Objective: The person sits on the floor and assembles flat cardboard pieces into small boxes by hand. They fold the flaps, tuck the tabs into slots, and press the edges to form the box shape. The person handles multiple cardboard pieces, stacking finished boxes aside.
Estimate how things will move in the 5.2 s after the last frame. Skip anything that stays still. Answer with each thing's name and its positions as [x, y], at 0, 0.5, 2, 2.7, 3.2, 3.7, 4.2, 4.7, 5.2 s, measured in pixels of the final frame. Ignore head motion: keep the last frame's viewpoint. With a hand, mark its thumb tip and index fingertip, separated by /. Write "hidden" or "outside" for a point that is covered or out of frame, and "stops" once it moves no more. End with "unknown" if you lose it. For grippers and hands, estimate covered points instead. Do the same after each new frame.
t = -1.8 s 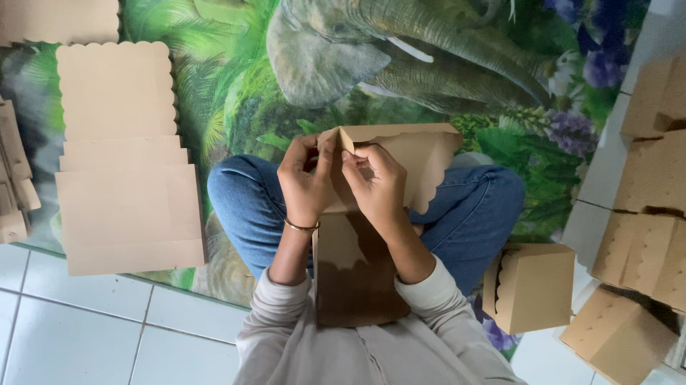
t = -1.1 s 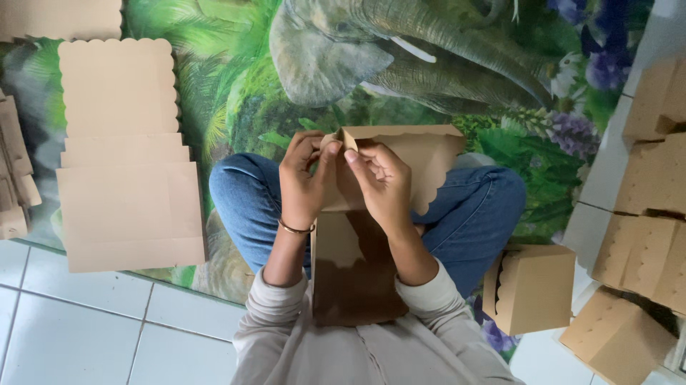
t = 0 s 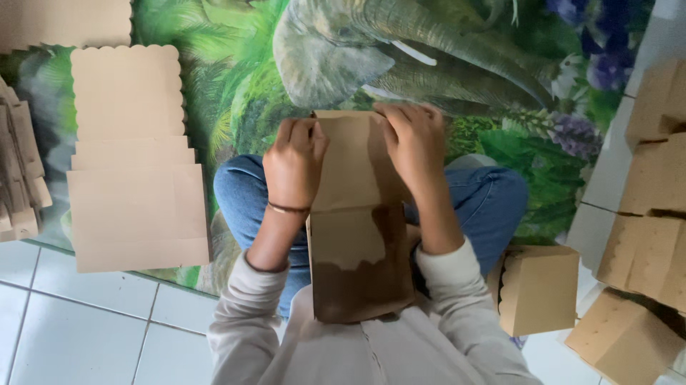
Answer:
brown cardboard box with scalloped lid: [357, 214] [362, 218] [363, 220] [359, 217] [357, 222] [355, 224] stops
left hand: [313, 126]/[312, 130] [301, 124]/[298, 132] [309, 134]/[309, 126] [312, 149]/[309, 135] [321, 146]/[324, 151] [330, 155]/[326, 159] [330, 161]/[324, 165] [329, 161]/[324, 163] [333, 171]/[331, 166]
right hand: [379, 117]/[379, 106] [385, 137]/[387, 137] [391, 145]/[382, 136] [339, 148]/[348, 147] [344, 160]/[344, 153] [343, 165]/[343, 159] [348, 164]/[348, 159] [347, 167]/[349, 163] [355, 173]/[360, 165]

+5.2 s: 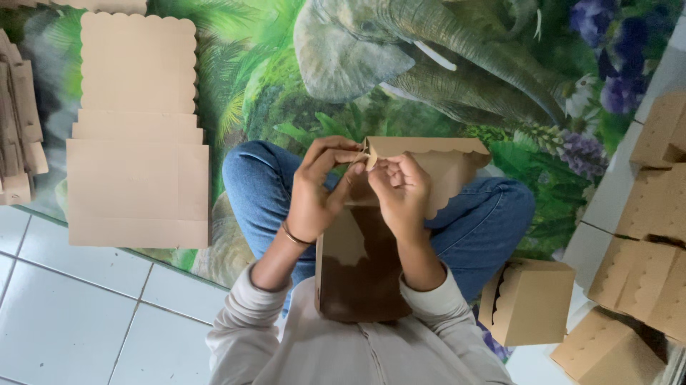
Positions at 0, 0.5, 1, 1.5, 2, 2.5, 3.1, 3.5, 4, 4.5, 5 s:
brown cardboard box with scalloped lid: [372, 225] [372, 224] [372, 224] [375, 224] [379, 225] [381, 224] [377, 232] [393, 175] [403, 132] [387, 141] [397, 107]
left hand: [360, 164]/[359, 158] [358, 159]/[358, 157] [358, 163]/[358, 149] [363, 178]/[363, 131] [369, 175]/[361, 128] [365, 174]/[362, 131] [350, 174]/[352, 129] [342, 114]/[355, 75] [355, 109]/[367, 90] [355, 158]/[333, 141] [361, 115]/[348, 124]
right hand: [374, 169]/[381, 162] [369, 171]/[373, 162] [373, 166]/[379, 161] [365, 174]/[363, 171] [370, 172]/[362, 162] [362, 174]/[353, 160] [365, 173]/[361, 179] [482, 135]/[487, 117] [462, 130]/[461, 105] [408, 181]/[424, 155] [424, 140]/[448, 134]

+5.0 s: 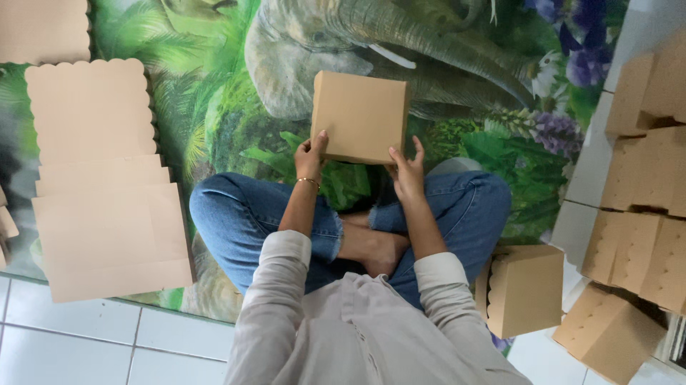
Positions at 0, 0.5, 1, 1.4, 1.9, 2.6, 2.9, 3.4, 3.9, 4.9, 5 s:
brown cardboard box with scalloped lid: [360, 118] [359, 115] [362, 115] [361, 126] [563, 258] [565, 305] [560, 299] [547, 298] [545, 298] [548, 296] [552, 300]
left hand: [325, 131]/[316, 140] [323, 134]/[315, 144] [332, 123]/[321, 120] [314, 117]/[330, 134] [527, 222]/[527, 210] [591, 298]/[538, 268] [573, 270]/[520, 261] [506, 255]/[487, 261] [472, 248]/[471, 258] [474, 248]/[475, 250] [472, 263]/[471, 255]
right hand: [392, 147]/[417, 137] [391, 146]/[406, 135] [391, 139]/[406, 118] [402, 132]/[395, 134] [577, 308]/[565, 301] [556, 342]/[552, 335] [556, 336]/[556, 331] [555, 336]/[559, 339] [552, 337]/[557, 339] [551, 336]/[551, 338] [549, 333]/[549, 337]

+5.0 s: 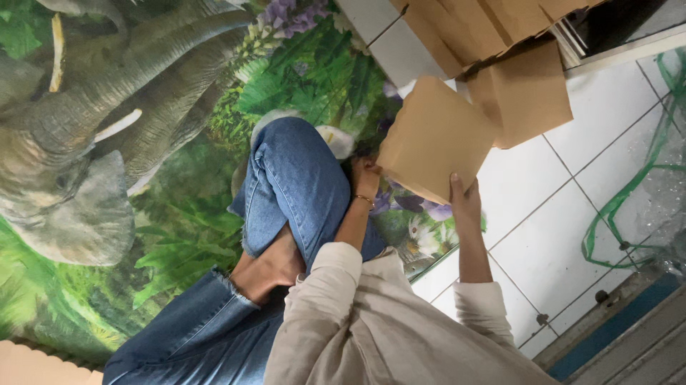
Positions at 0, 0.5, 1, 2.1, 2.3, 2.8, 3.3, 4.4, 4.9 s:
brown cardboard box with scalloped lid: [439, 139] [441, 138] [452, 136] [456, 142] [454, 142] [444, 140] [436, 145] [446, 133] [446, 133]
brown cardboard box with scalloped lid: hidden hidden [411, 113] [408, 144] [401, 137] [391, 139] [384, 130] [407, 150] hidden
left hand: [383, 164]/[375, 159] [392, 162]/[384, 148] [391, 153]/[391, 153] [399, 163]/[396, 164] [390, 152]/[393, 153] [367, 142]/[369, 153] [372, 164]/[364, 153] [381, 163]/[358, 150] [179, 303]/[162, 297]
right hand: [457, 170]/[470, 165] [451, 172]/[463, 168] [461, 174]/[471, 166] [489, 175]/[475, 168] [482, 173]/[470, 166] [470, 170]/[469, 157] [463, 172]/[468, 157] [470, 168]/[517, 147] [211, 317]/[197, 324]

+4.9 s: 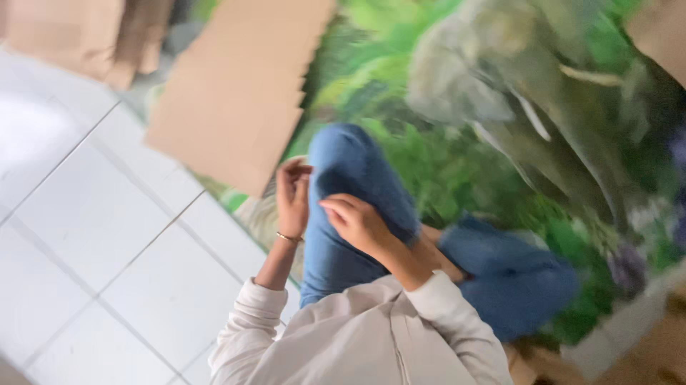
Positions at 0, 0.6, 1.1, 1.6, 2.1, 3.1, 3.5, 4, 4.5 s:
flat scalloped cardboard box blank: [236, 86] [281, 69] [261, 81] [260, 97] [324, 74] [326, 44] [324, 34] [324, 35] [319, 37]
left hand: [305, 178]/[299, 162] [255, 185]/[263, 177] [235, 182]/[242, 179] [274, 162]/[270, 157] [332, 164]/[315, 158] [326, 121]/[328, 123] [298, 102]/[300, 92] [254, 109]/[247, 97] [324, 143]/[292, 124]
right hand: [329, 210]/[319, 204] [276, 190]/[271, 162] [267, 181]/[266, 181] [352, 162]/[347, 161] [344, 158]/[332, 141] [340, 121]/[343, 127] [349, 111]/[356, 111] [384, 128]/[409, 105] [363, 127]/[368, 121]

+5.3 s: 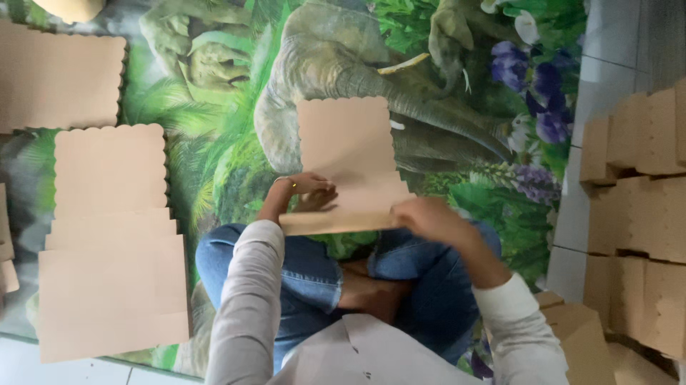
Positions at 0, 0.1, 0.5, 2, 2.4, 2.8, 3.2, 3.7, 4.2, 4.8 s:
flat scalloped cardboard box blank: [348, 171] [342, 162] [348, 133] [345, 147] [345, 148] [357, 152] [359, 165] [358, 168] [258, 172] [281, 170]
left hand: [335, 177]/[332, 179] [331, 171]/[328, 174] [277, 137]/[275, 141] [333, 170]/[324, 152] [295, 167]/[275, 158] [296, 156]/[286, 152] [289, 153]/[290, 160] [283, 178]/[287, 188] [372, 219]/[377, 212] [364, 216]/[354, 189]
right hand: [390, 224]/[396, 221] [392, 200]/[401, 198] [369, 100]/[369, 91] [362, 160]/[375, 144] [401, 160]/[418, 154] [408, 162]/[421, 156] [419, 165]/[420, 163] [424, 170]/[428, 164] [403, 170]/[401, 166] [400, 187]/[397, 176]

